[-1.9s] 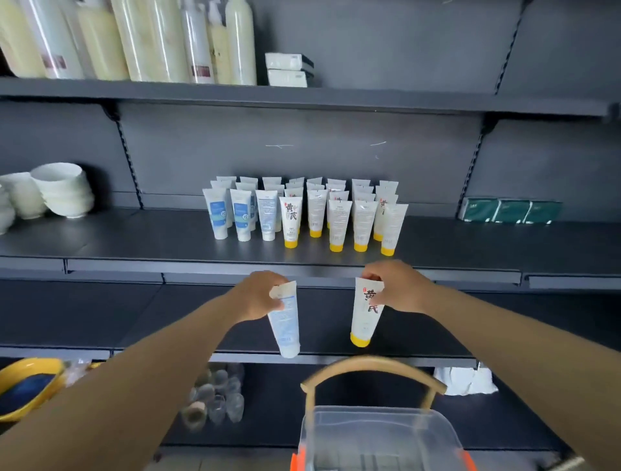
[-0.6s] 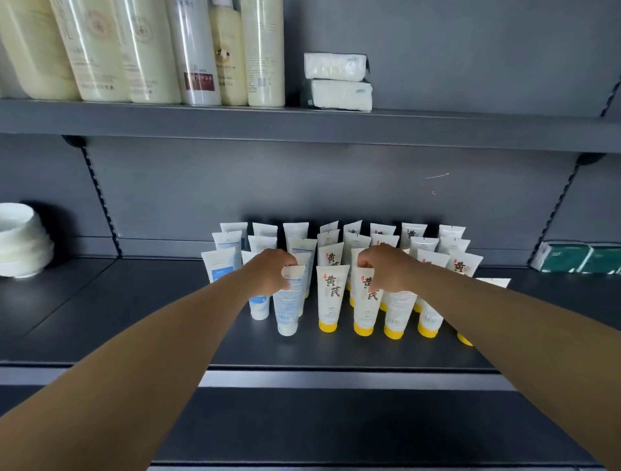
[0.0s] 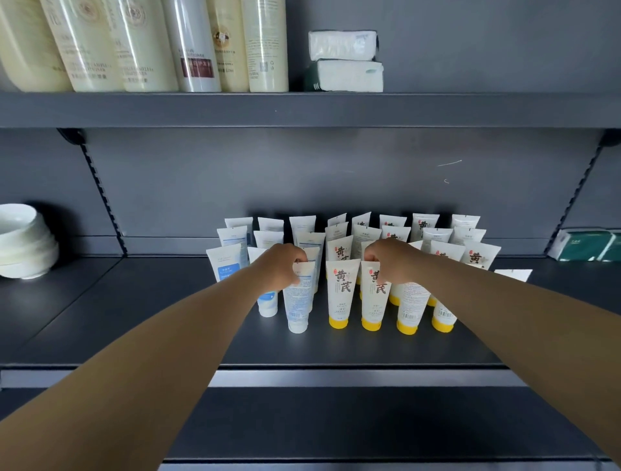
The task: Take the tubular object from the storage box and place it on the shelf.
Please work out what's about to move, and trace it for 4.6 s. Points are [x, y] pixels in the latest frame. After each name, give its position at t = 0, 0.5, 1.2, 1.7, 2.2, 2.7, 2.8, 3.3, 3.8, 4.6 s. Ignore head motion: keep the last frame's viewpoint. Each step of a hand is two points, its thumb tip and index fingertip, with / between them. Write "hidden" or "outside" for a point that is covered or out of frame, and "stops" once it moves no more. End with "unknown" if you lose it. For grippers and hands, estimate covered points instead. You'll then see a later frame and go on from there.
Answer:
white and blue tube: [299, 298] [296, 296] [287, 276] stops
white tube with yellow cap: [375, 296] [373, 295] [364, 280] stops
left hand: [295, 278]/[303, 257] [297, 274]/[307, 256] [354, 412]/[365, 373] outside outside outside outside outside outside outside
right hand: [381, 280]/[370, 270] [380, 277]/[367, 255] [451, 416]/[422, 371] outside outside outside outside outside outside outside

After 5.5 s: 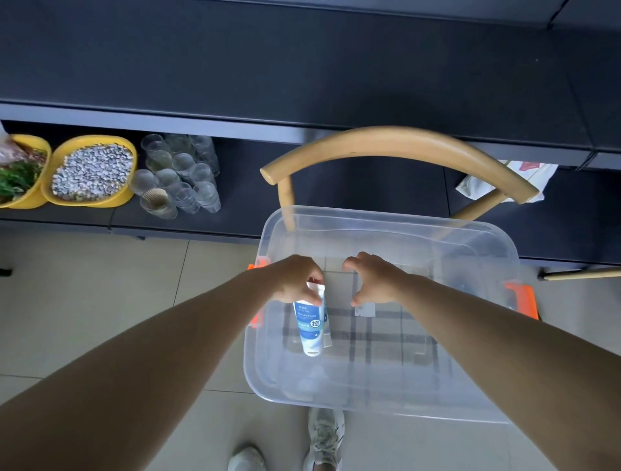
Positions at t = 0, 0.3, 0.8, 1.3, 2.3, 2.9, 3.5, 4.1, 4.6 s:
white and blue tube: [310, 320] [305, 301] [193, 233] [182, 264] [192, 262] [102, 235] hidden hidden hidden
white and blue tube: [327, 330] [327, 330] [327, 330] [327, 330] [317, 318] [313, 271] hidden hidden hidden
left hand: [323, 299]/[318, 292] [316, 265]/[294, 268] [184, 190]/[185, 188] [175, 232]/[169, 221] [188, 242]/[187, 242] [103, 206]/[107, 201] unknown
right hand: [349, 302]/[342, 266] [344, 298]/[336, 258] [329, 296]/[320, 249] [314, 297]/[305, 258] [313, 302]/[317, 281] [327, 253]/[319, 241] unknown

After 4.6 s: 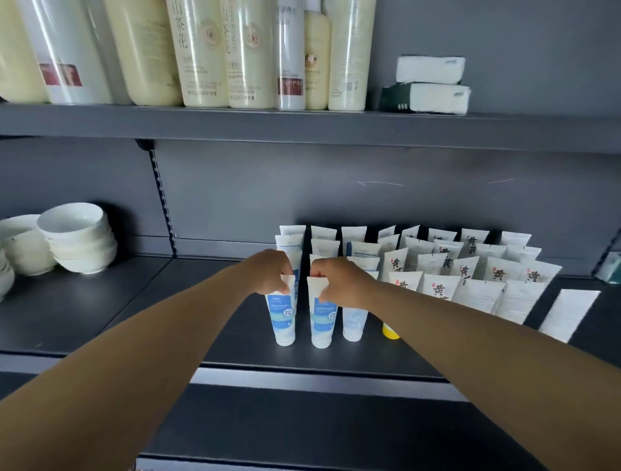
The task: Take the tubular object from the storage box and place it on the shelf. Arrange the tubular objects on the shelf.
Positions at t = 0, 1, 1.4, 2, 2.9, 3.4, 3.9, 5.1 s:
white and blue tube: [281, 310] [286, 294] [286, 294] [286, 294] hidden hidden hidden hidden
white and blue tube: [323, 313] [317, 286] [317, 286] [317, 286] hidden hidden hidden hidden
white tube with yellow cap: [515, 239] [515, 239] [515, 239] [515, 239] [519, 242] [516, 243] [520, 242] [550, 260]
white tube with yellow cap: [474, 237] [474, 237] [474, 237] [474, 237] [477, 240] [472, 241] [471, 242] [509, 244]
left hand: [290, 286]/[291, 269] [496, 272]/[480, 247] [531, 257]/[512, 239] [523, 252]/[507, 237] [476, 227]/[471, 221] [473, 232]/[471, 230] [474, 233]/[470, 231] [510, 239]/[509, 236]
right hand: [325, 292]/[309, 279] outside/[618, 244] outside [619, 261]/[596, 242] [520, 230]/[508, 226] [513, 232]/[501, 226] [523, 242]/[511, 239] [554, 239]/[544, 239]

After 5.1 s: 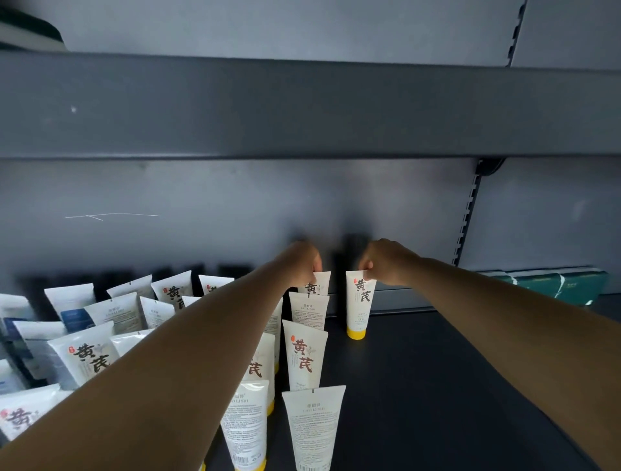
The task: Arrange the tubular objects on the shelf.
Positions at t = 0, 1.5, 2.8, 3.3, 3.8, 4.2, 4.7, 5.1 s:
white tube with yellow cap: [359, 304] [378, 276] stops
white tube with yellow cap: [314, 285] hidden hidden hidden hidden hidden [289, 283] [289, 283]
white tube with yellow cap: [210, 288] [210, 288] [246, 285] [274, 292] [280, 292] [291, 291] [297, 282] [297, 282]
white tube with yellow cap: [174, 289] [174, 289] [181, 290] [183, 289] [187, 289] [209, 287] stops
left hand: [313, 278]/[318, 272] [166, 282]/[171, 262] [173, 289]/[186, 274] [173, 289]/[185, 275] [179, 283]/[190, 273] [198, 282]/[210, 275] [152, 277]/[166, 263] [21, 299]/[39, 274]
right hand: [365, 273]/[360, 272] [219, 276]/[218, 263] [232, 275]/[223, 272] [249, 277]/[243, 271] [250, 279]/[243, 273] [259, 277]/[252, 271] [228, 268]/[226, 259] [114, 287]/[116, 273]

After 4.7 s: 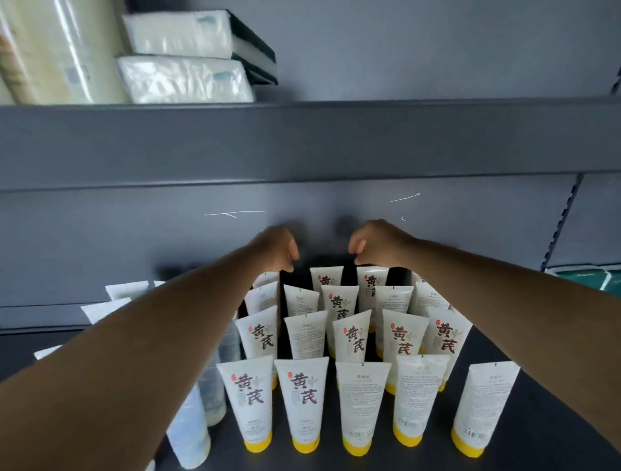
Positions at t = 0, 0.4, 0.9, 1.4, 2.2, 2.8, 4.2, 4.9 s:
left hand: [289, 268]/[295, 256] [197, 286]/[201, 265] [202, 277]/[208, 259] [211, 281]/[217, 266] [218, 286]/[222, 274] [217, 288]/[221, 273] [219, 275]/[223, 263] [132, 291]/[139, 275]
right hand: [359, 260]/[352, 252] [274, 276]/[269, 264] [281, 280]/[277, 272] [262, 269]/[268, 264] [260, 274]/[273, 256] [273, 272]/[276, 262] [275, 275]/[274, 270] [178, 276]/[181, 266]

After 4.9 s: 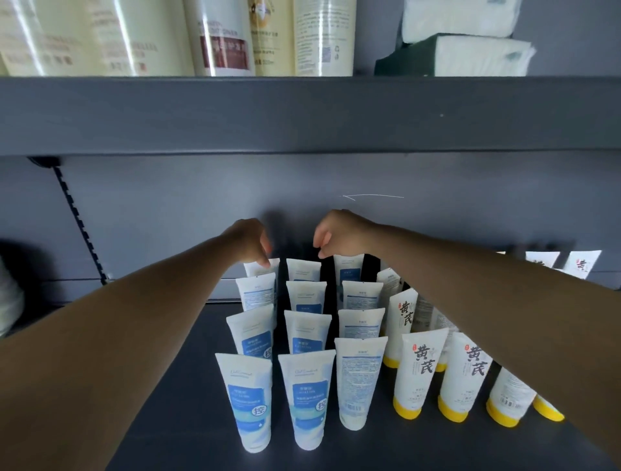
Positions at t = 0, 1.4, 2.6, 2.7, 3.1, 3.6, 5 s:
left hand: [269, 266]/[268, 252] [254, 259]/[254, 253] [266, 259]/[265, 237] [273, 262]/[271, 237] [312, 269]/[305, 231] [388, 312]/[373, 261] [584, 290]/[549, 260]
right hand: [320, 253]/[316, 244] [305, 255]/[301, 249] [324, 254]/[318, 237] [330, 257]/[324, 236] [380, 268]/[374, 234] [536, 325]/[516, 270] outside

